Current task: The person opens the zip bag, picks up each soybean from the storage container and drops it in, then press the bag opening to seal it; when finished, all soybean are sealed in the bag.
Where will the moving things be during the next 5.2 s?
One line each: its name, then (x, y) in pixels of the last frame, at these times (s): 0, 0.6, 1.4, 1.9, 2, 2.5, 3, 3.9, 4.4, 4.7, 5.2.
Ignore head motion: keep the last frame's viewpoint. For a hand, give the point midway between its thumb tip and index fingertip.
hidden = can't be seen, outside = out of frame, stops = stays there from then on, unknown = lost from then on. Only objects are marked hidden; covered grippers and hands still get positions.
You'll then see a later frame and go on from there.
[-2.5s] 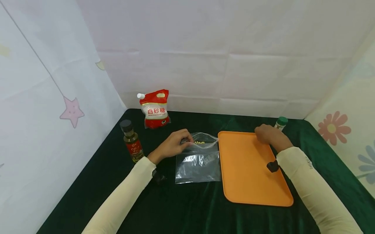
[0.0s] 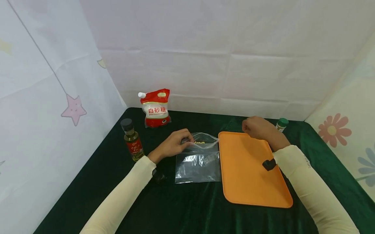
right hand: (239, 131) (253, 136) (251, 139) (252, 148) (251, 148) (251, 146) (234, 139) (204, 136) (210, 138) (211, 136) (213, 132)

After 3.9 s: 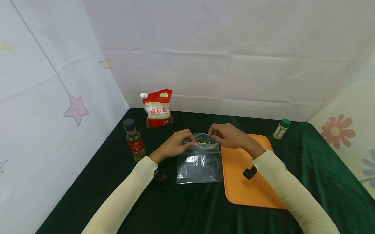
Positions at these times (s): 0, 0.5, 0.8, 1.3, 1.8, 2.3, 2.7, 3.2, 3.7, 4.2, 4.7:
left hand: (189, 144) (189, 138) (185, 131) (180, 130) (180, 129) (180, 130) (181, 131) stops
right hand: (206, 136) (212, 138) (214, 136) (215, 132) (215, 132) (210, 131) (190, 127) (184, 131) stops

